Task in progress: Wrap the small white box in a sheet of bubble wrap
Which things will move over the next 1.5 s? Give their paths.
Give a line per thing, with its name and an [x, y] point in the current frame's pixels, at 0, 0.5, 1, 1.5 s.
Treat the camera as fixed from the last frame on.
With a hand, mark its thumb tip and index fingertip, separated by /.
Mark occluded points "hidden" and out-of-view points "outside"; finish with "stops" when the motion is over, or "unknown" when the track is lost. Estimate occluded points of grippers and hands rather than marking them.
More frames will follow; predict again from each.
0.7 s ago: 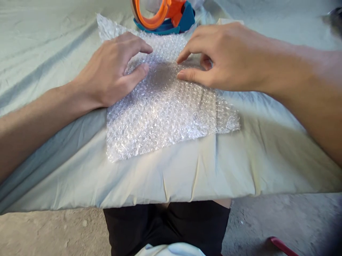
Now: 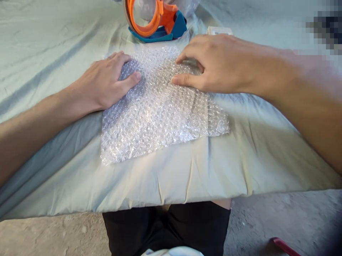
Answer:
clear bubble wrap sheet: [158, 98] [158, 100] [162, 91] [157, 79]
left hand: [141, 76]/[132, 62] [140, 76]/[133, 62] [132, 71]/[137, 63] [129, 70]/[123, 50]
right hand: [169, 82]/[174, 67] [171, 75]/[178, 73] [174, 72]/[185, 78] [176, 66]/[182, 68]

